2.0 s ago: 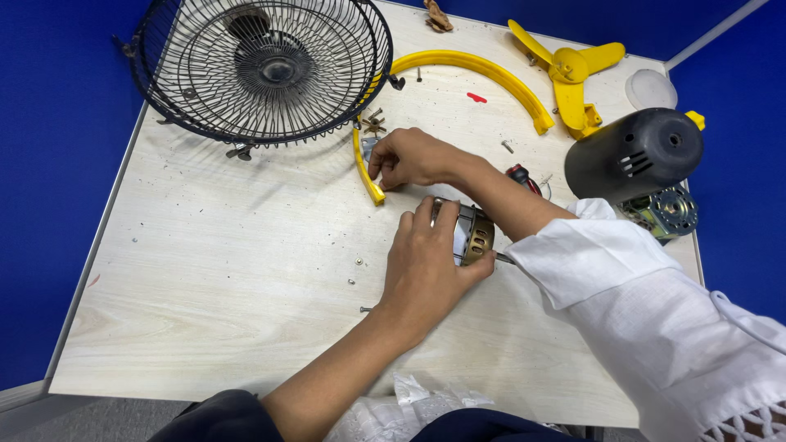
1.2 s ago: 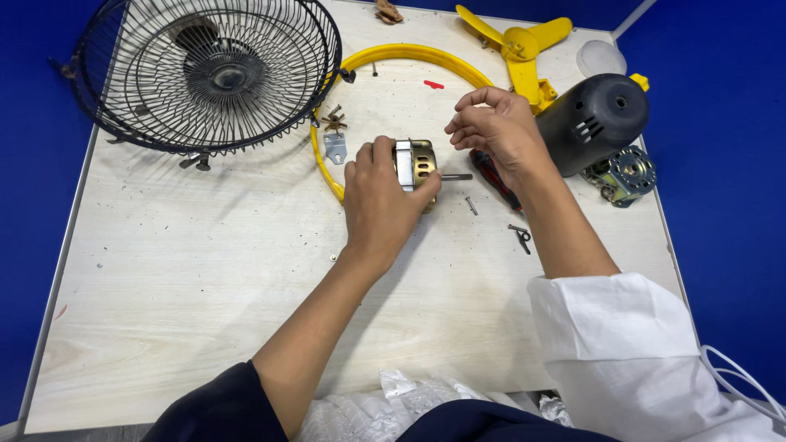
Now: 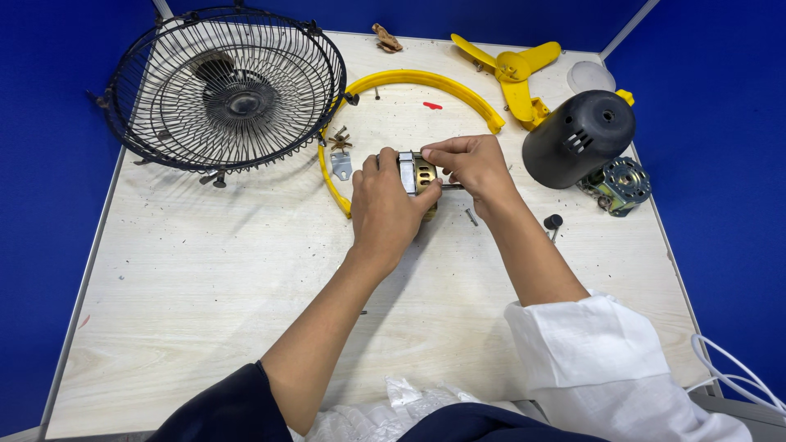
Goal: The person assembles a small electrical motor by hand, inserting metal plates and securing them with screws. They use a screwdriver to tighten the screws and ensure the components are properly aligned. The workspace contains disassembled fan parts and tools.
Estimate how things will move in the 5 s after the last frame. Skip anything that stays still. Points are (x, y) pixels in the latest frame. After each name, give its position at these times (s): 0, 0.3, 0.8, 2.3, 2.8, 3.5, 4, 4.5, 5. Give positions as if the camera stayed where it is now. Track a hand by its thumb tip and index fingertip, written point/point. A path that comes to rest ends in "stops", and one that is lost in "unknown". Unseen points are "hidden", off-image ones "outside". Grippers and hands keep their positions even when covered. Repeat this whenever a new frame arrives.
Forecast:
right hand: (425, 155)/(423, 153) (429, 164)/(427, 153) (428, 165)/(424, 149) (434, 165)/(425, 151) (451, 172)/(424, 152) (449, 173)/(426, 133) (458, 172)/(425, 149) (458, 178)/(429, 145) (452, 183)/(424, 152)

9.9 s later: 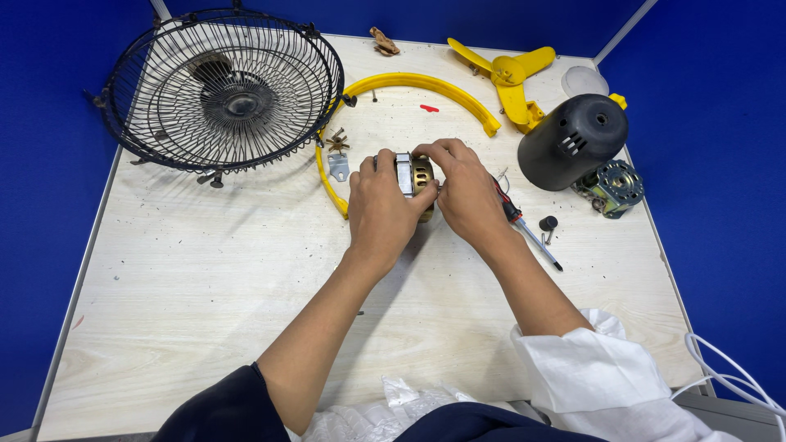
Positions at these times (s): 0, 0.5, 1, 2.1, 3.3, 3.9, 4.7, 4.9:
long silver screw: hidden hidden hidden (476, 221) (472, 219) (424, 216) hidden hidden
left hand: (434, 189)/(396, 166) (439, 198)/(371, 145) (421, 225)/(389, 152) (303, 231)/(298, 213) (412, 197)/(397, 162) (420, 219)/(419, 212) (408, 198)/(405, 194) (411, 195)/(408, 190)
right hand: (440, 184)/(417, 151) (460, 172)/(454, 140) (448, 180)/(448, 163) (431, 281)/(430, 251) (469, 220)/(475, 218) (428, 208)/(429, 203) (456, 203)/(456, 192) (453, 206)/(455, 195)

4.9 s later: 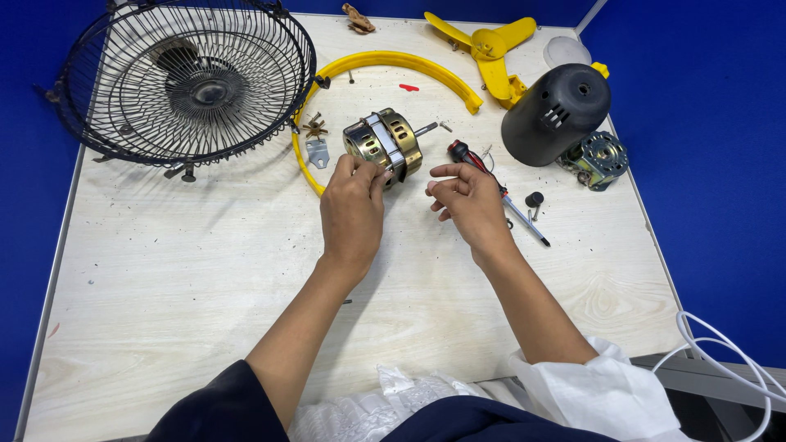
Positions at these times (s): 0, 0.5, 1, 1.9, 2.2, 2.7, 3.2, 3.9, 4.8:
brass and silver electric motor: (382, 147) (383, 143) (382, 144) (391, 151) (391, 151) (391, 151) (391, 151) (391, 151) (364, 136)
small silver nut: (322, 276) (322, 276) (322, 276) (322, 276) (322, 276) (322, 276) (352, 251) (395, 213) (398, 145)
left hand: (385, 177)/(381, 173) (392, 172)/(390, 168) (393, 176)/(387, 156) (409, 191)/(395, 158) (389, 181)/(387, 159) (312, 226)/(304, 213) (345, 270)/(331, 260) (395, 212)/(397, 219) (360, 154)/(367, 113)
right hand: (429, 186)/(430, 175) (406, 169)/(419, 145) (408, 174)/(417, 146) (426, 203)/(433, 156) (387, 316)/(384, 277) (398, 315)/(387, 273) (400, 282)/(394, 244) (405, 218)/(401, 206) (407, 145)/(402, 144)

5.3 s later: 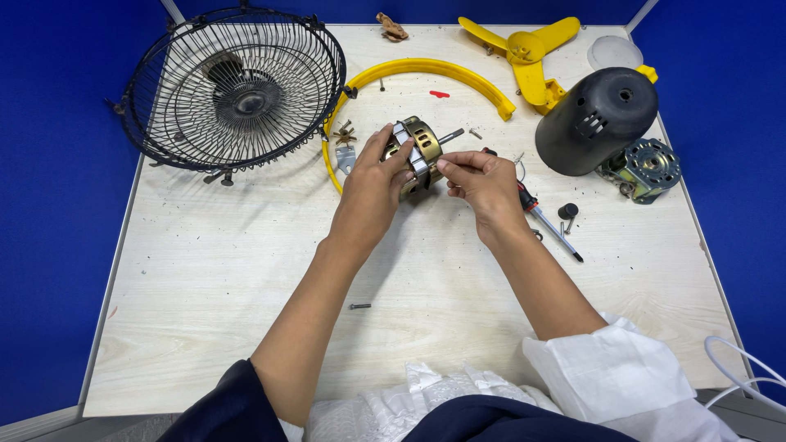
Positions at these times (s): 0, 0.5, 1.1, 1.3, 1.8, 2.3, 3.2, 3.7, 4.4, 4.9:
right hand: (439, 164)/(439, 162) (449, 148)/(436, 163) (448, 146)/(435, 160) (449, 156)/(443, 154) (426, 190)/(432, 158) stops

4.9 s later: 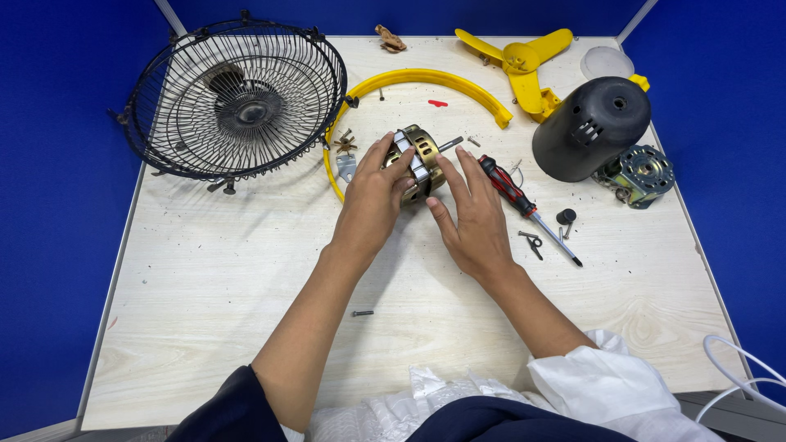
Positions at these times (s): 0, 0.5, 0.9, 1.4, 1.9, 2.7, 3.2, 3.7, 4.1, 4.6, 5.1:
brass and silver electric motor: (409, 163) (411, 163) (410, 162) (409, 163) (414, 162) (398, 142) (423, 142) (426, 146) (420, 141) (432, 149) (444, 146)
left hand: (412, 183)/(415, 149) (411, 182)/(414, 149) (412, 182)/(413, 149) (409, 182)/(413, 147) (424, 210)/(396, 136) (397, 135)/(386, 148) (404, 123)/(402, 147) (444, 129)/(378, 88) (444, 125)/(398, 117) (458, 151)/(421, 127) (473, 169)/(437, 98)
right hand: (426, 201)/(436, 159) (427, 204)/(434, 164) (427, 203)/(436, 160) (428, 203)/(432, 163) (455, 182)/(478, 150) (467, 179)/(489, 150) (442, 187)/(490, 133) (498, 155)/(492, 142) (422, 199)/(470, 134) (412, 201)/(465, 137) (465, 199)/(497, 138)

